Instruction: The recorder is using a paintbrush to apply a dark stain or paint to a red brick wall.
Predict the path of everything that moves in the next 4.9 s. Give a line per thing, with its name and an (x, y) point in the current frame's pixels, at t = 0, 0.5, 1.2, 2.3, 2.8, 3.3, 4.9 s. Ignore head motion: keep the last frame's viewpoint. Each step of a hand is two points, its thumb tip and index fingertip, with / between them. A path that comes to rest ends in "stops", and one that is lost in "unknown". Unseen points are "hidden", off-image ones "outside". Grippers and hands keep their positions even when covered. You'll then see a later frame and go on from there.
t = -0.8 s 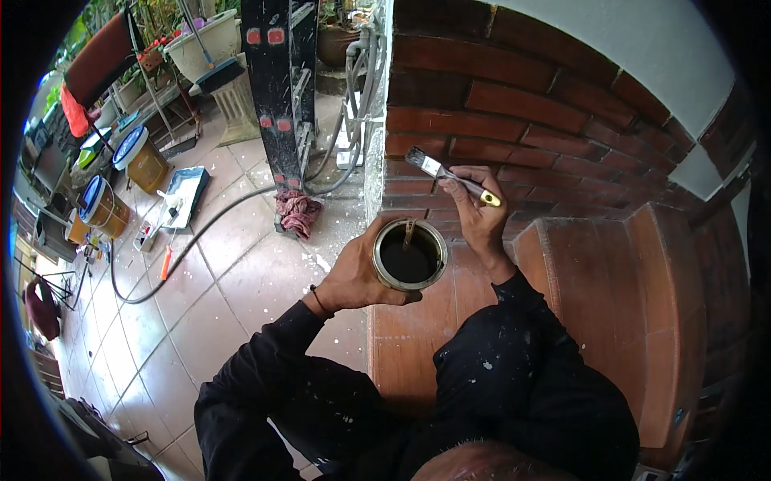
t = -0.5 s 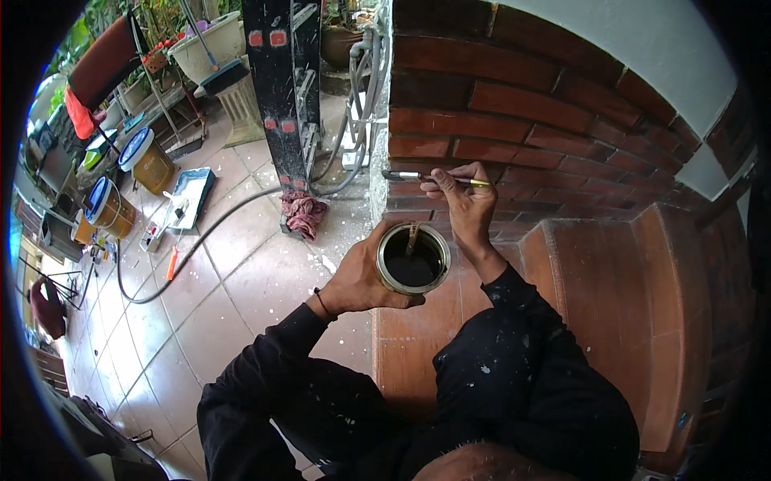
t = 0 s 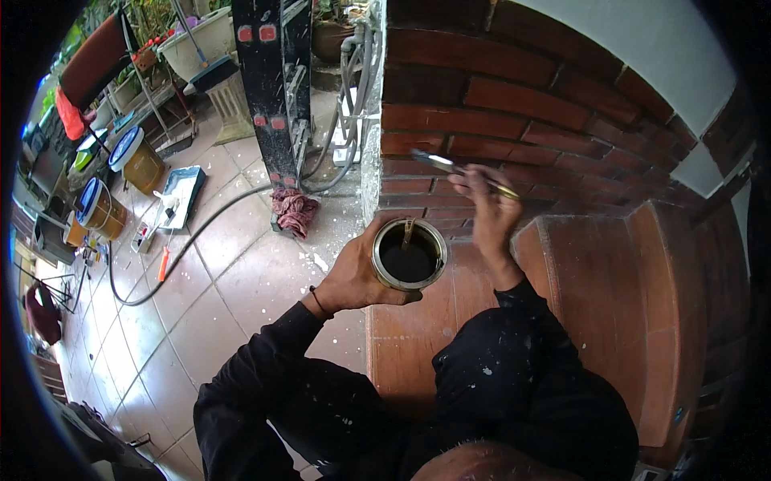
open metal can of dark stain: (408, 255) (408, 247) (401, 234) (436, 228) (437, 225) (427, 213) (419, 224)
paintbrush with yellow-tipped handle: (464, 173) (484, 160) (482, 176) (537, 186) (505, 195) (483, 203) (572, 195)
left hand: (420, 298)/(406, 220) (421, 290)/(403, 214) (416, 274)/(393, 205) (453, 266)/(430, 201) (454, 263)/(429, 194) (447, 248)/(416, 187) (438, 261)/(409, 194)
right hand: (476, 171)/(470, 164) (494, 162)/(490, 154) (484, 180)/(488, 177) (543, 184)/(549, 162) (504, 199)/(505, 179) (510, 194)/(505, 194) (561, 200)/(559, 198)

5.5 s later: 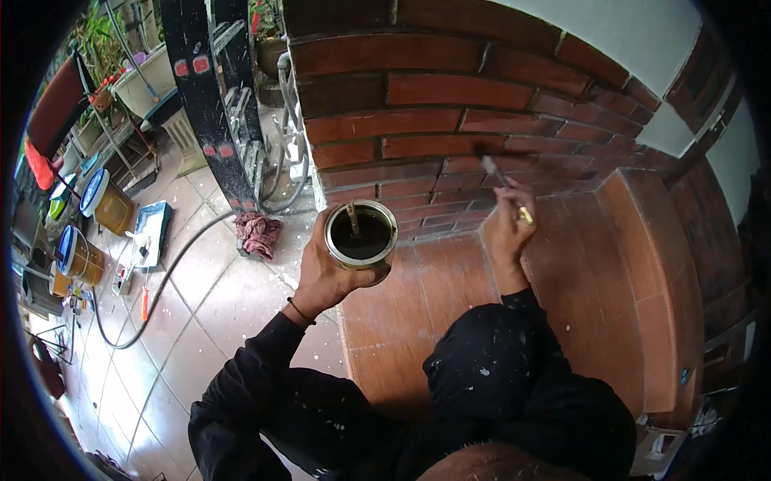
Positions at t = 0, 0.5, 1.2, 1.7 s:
open metal can of dark stain: (360, 234) (365, 236) (403, 227) (426, 253)
paintbrush with yellow-tipped handle: (506, 188) (529, 174) (530, 178) (560, 183)
left hand: (386, 271)/(351, 207) (392, 272)/(358, 211) (429, 269)/(393, 200) (440, 287)/(427, 234)
right hand: (498, 191)/(499, 194) (526, 183)/(526, 183) (537, 189)/(527, 189) (565, 195)/(566, 192)

